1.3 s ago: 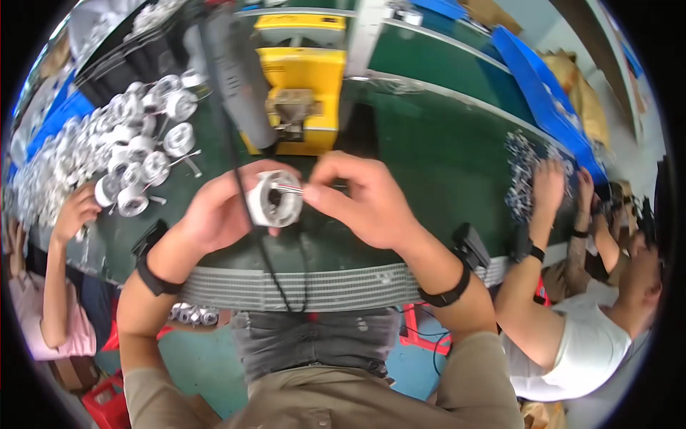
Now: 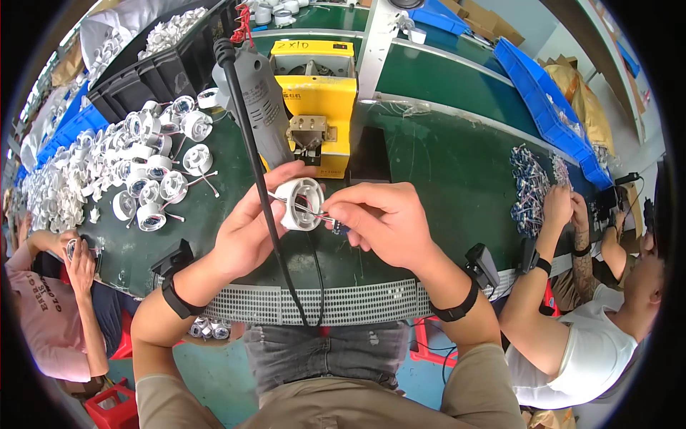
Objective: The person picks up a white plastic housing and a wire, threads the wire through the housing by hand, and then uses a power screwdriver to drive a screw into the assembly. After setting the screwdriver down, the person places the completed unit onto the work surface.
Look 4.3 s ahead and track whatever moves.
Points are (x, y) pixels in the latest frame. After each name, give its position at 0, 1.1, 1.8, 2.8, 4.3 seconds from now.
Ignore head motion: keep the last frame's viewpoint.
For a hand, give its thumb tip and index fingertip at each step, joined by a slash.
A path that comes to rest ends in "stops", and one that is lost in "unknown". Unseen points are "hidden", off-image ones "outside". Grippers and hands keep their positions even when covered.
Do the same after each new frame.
white round plastic housing: (300, 204) (305, 219) (296, 206) (295, 207) (302, 205)
wire with small circuit board: (324, 218) (290, 217) (276, 196) (280, 191) (288, 188)
gray power screwdriver: (256, 104) (256, 104) (364, 51) (320, 116) (318, 123)
left hand: (280, 202)/(300, 164) (308, 213)/(316, 186) (295, 201)/(305, 191) (293, 200)/(303, 192) (298, 197)/(308, 191)
right hand: (338, 208)/(328, 203) (313, 208)/(314, 187) (340, 56)/(351, 35) (296, 134)/(305, 101) (289, 153)/(298, 116)

